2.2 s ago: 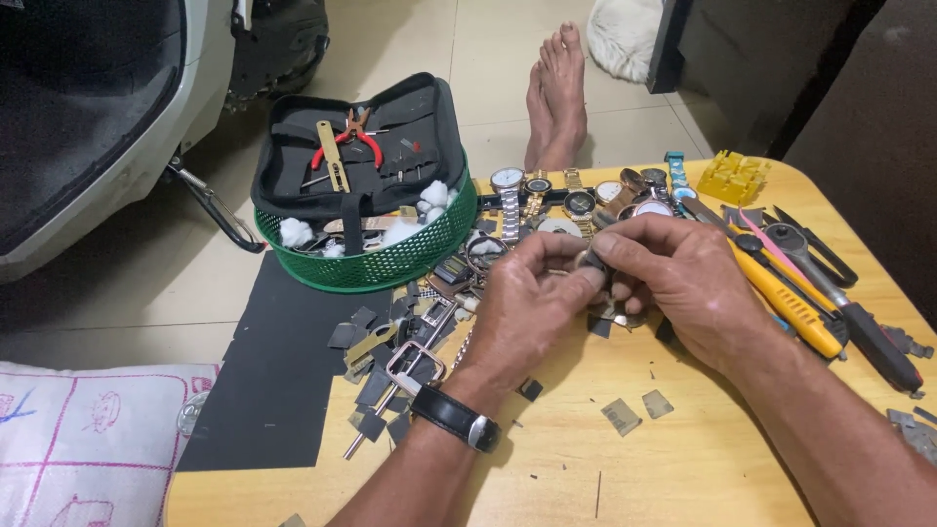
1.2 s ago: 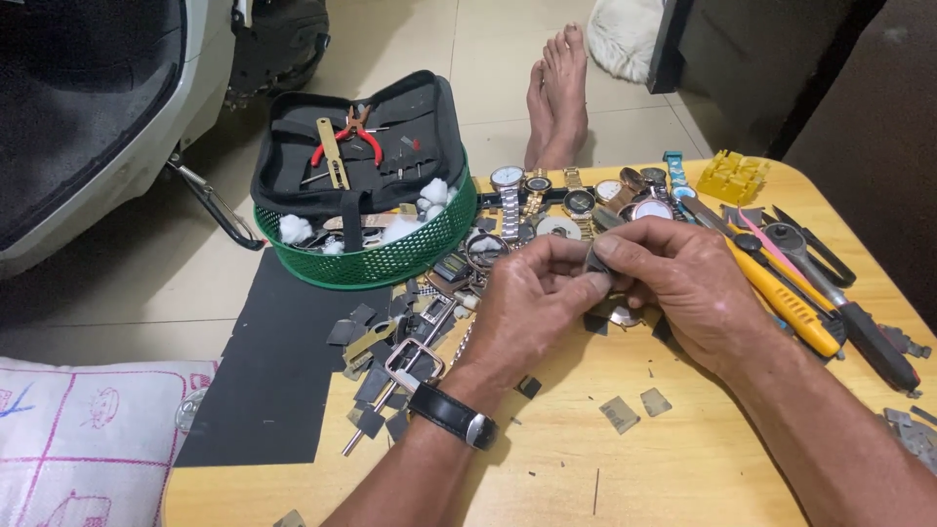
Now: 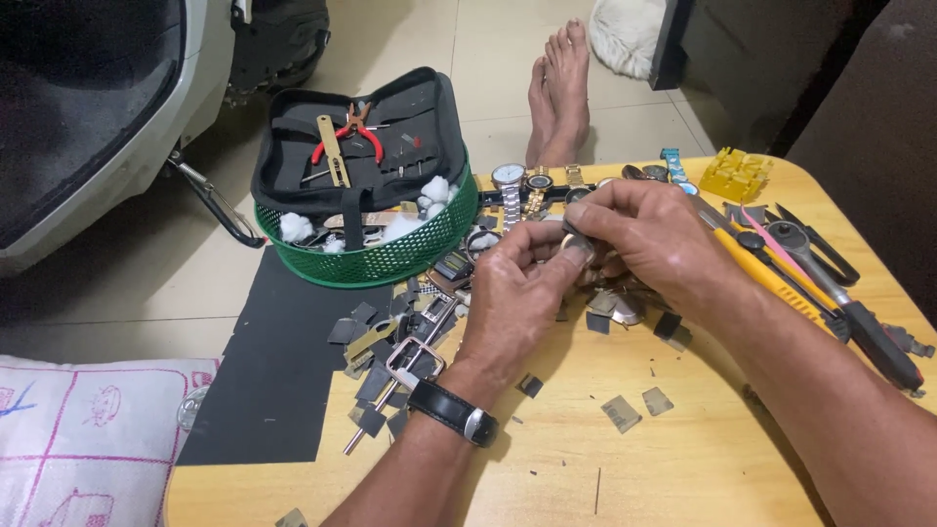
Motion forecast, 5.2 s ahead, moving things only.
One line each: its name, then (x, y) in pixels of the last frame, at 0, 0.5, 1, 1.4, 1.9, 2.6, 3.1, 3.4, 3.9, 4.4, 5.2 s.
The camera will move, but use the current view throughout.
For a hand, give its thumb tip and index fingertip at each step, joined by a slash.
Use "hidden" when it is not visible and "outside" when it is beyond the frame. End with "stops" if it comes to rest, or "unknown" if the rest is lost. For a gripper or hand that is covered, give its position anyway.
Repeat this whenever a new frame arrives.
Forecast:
small dark sandpaper piece: (572, 227) (589, 247) (586, 246) (574, 250) (579, 251) (588, 245) (596, 243) (595, 236) hidden hidden (586, 234)
left hand: (580, 254)/(571, 233) (568, 250)/(558, 230) (586, 269)/(566, 232) (581, 271)/(553, 225) (582, 262)/(559, 221) (596, 265)/(580, 243) (580, 253)/(574, 235) (582, 250)/(568, 234) (578, 255)/(567, 227) (585, 268)/(558, 214) (572, 233)/(564, 219)
right hand: (577, 216)/(580, 223) (597, 234)/(599, 240) (591, 237)/(593, 236) (581, 244)/(581, 239) (588, 241)/(589, 240) (591, 233)/(596, 228) (603, 233)/(607, 232) (600, 229)/(605, 231) (594, 229)/(600, 227) (578, 237)/(583, 234) (593, 216)/(596, 219)

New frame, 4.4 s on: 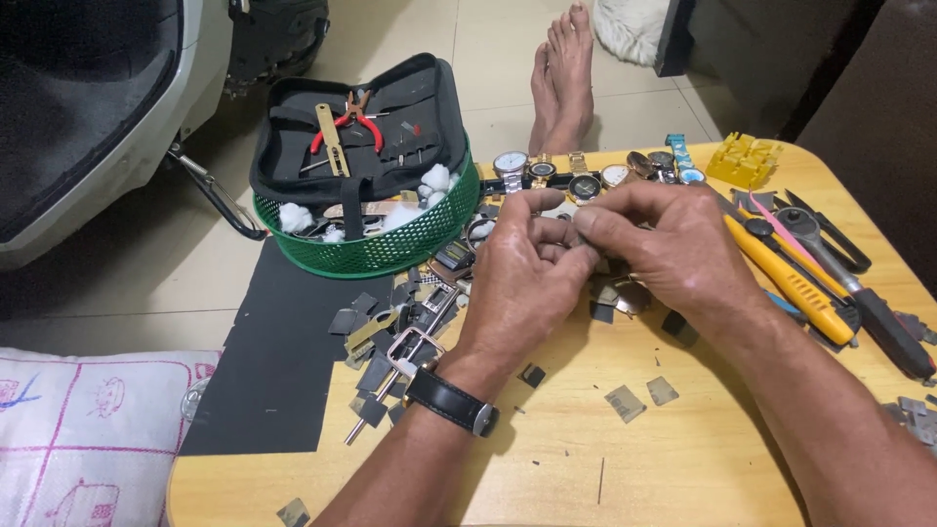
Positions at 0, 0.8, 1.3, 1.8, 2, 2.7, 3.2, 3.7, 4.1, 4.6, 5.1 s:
small round gold watch case: (580, 239) (573, 216) (581, 222) (571, 223) (587, 230) (583, 226) (583, 231) (580, 222) (577, 218) (589, 225) (589, 232)
left hand: (588, 254)/(561, 199) (575, 218)/(568, 205) (574, 220)/(569, 216) (565, 220)/(560, 212) (584, 232)/(579, 219) (581, 230)/(572, 215) (596, 246)/(582, 221) (584, 229)/(568, 218) (585, 218)/(567, 211) (584, 216)/(580, 213) (574, 216)/(576, 224)
right hand: (581, 223)/(587, 220) (597, 200)/(601, 204) (596, 198)/(602, 205) (584, 211)/(591, 212) (596, 197)/(602, 203) (596, 196)/(603, 208) (591, 200)/(599, 204) (588, 198)/(601, 201) (601, 197)/(608, 208) (603, 194)/(609, 201) (598, 197)/(605, 208)

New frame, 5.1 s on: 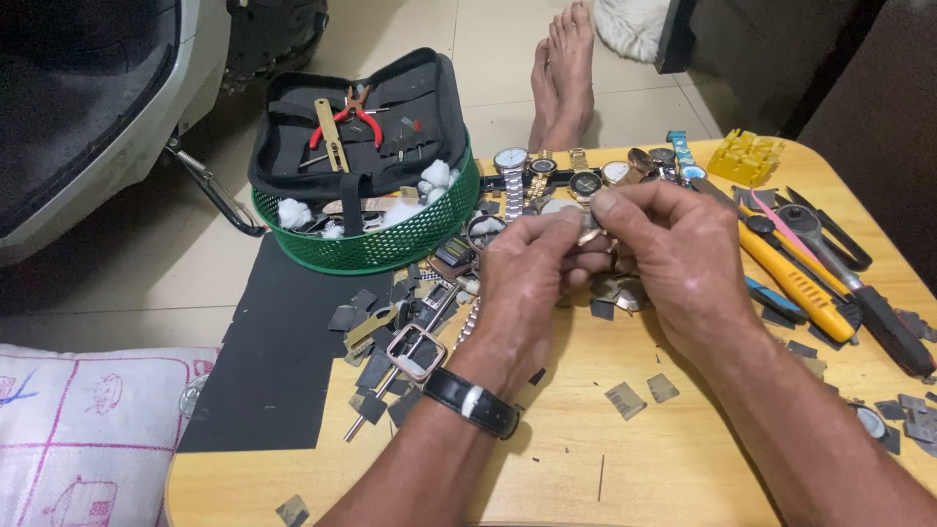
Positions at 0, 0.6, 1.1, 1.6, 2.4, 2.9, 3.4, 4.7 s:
small dark sandpaper piece: (594, 218) (587, 225) (581, 231) (582, 232) (583, 234) (591, 228) (598, 222) hidden
left hand: (574, 214)/(575, 221) (565, 220)/(567, 219) (570, 217)/(565, 220) (587, 218)/(575, 221) (567, 213)/(562, 216) (580, 214)/(571, 199) (575, 218)/(575, 208) (564, 221)/(568, 194)
right hand: (598, 194)/(604, 205) (593, 197)/(606, 203) (589, 214)/(599, 217) (614, 197)/(618, 202) (585, 217)/(594, 219) (612, 197)/(618, 200) (601, 202)/(611, 208) (605, 199)/(613, 208)

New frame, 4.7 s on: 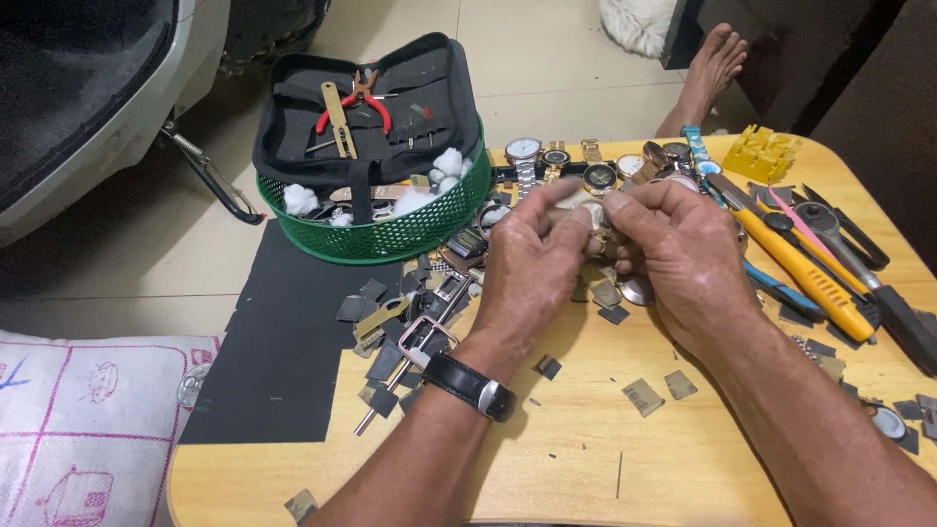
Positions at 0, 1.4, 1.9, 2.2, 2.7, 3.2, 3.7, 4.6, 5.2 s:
small round gold watch case: (593, 220) (576, 209) (551, 200) (585, 220) (589, 227) (587, 232) (588, 231) (590, 230) (598, 228)
small dark sandpaper piece: hidden (628, 195) (588, 232) (619, 214) (602, 222) hidden hidden hidden hidden
left hand: (573, 215)/(577, 188) (574, 209)/(564, 191) (554, 199)/(542, 182) (584, 223)/(576, 198) (575, 219)/(583, 205) (574, 216)/(584, 211) (568, 217)/(584, 208) (570, 216)/(581, 207) (589, 215)/(590, 210)
right hand: (614, 193)/(622, 203) (644, 182)/(646, 192) (603, 222)/(601, 223) (626, 206)/(630, 206) (612, 206)/(616, 205) (609, 213)/(614, 210) (605, 216)/(613, 215) (609, 217)/(615, 215) (618, 206)/(625, 205)

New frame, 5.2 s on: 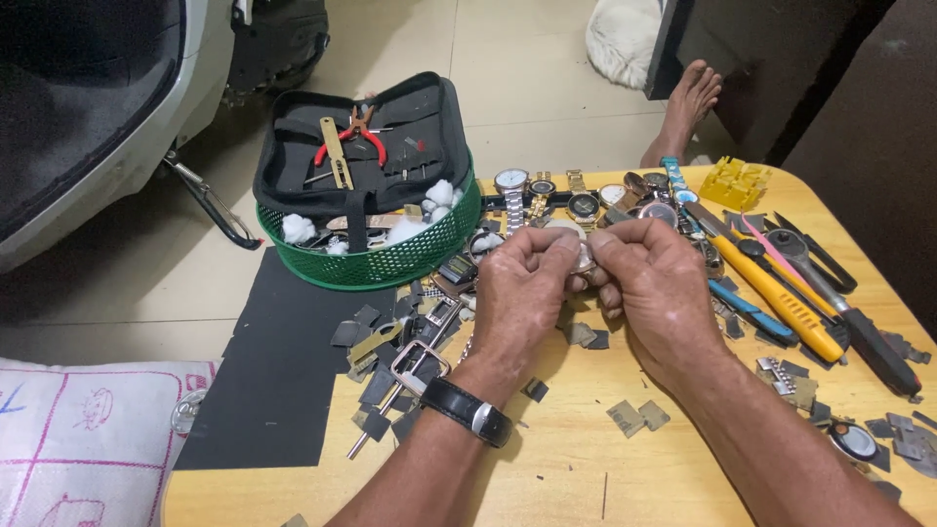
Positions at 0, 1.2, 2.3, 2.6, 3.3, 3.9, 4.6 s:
right hand: (600, 236)/(607, 235) (587, 247)/(589, 245) (587, 238)/(580, 250) (591, 241)/(584, 250) (598, 231)/(586, 250) (598, 241)/(591, 252) (588, 241)/(584, 258)

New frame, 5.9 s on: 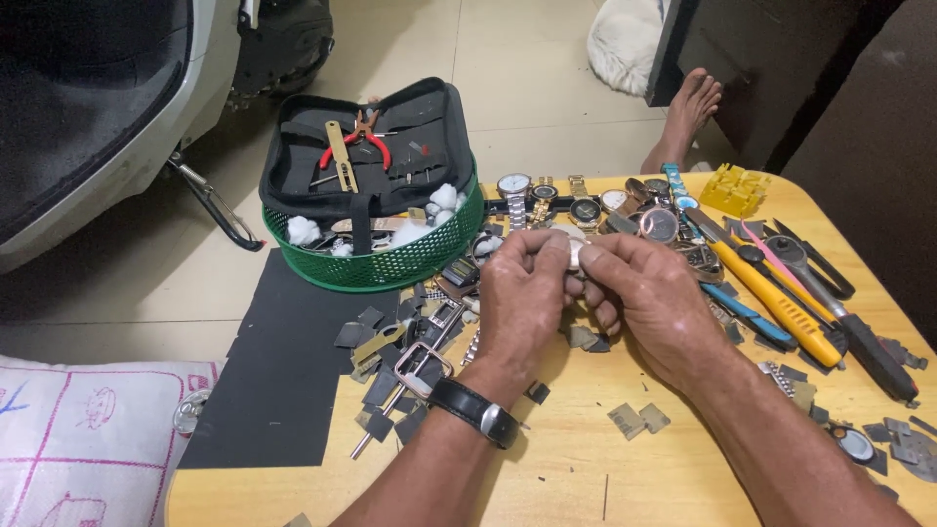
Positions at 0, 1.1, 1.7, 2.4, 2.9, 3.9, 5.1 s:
left hand: (557, 242)/(567, 246) (570, 248)/(582, 249) (565, 247)/(579, 241) (578, 253)/(583, 233) (579, 254)/(585, 232) (572, 250)/(575, 240) (571, 255)/(575, 240)
right hand: (583, 247)/(578, 255) (597, 236)/(593, 260) (600, 240)/(593, 254) (606, 234)/(597, 256) (604, 227)/(593, 255) (598, 237)/(591, 259) (590, 240)/(590, 260)

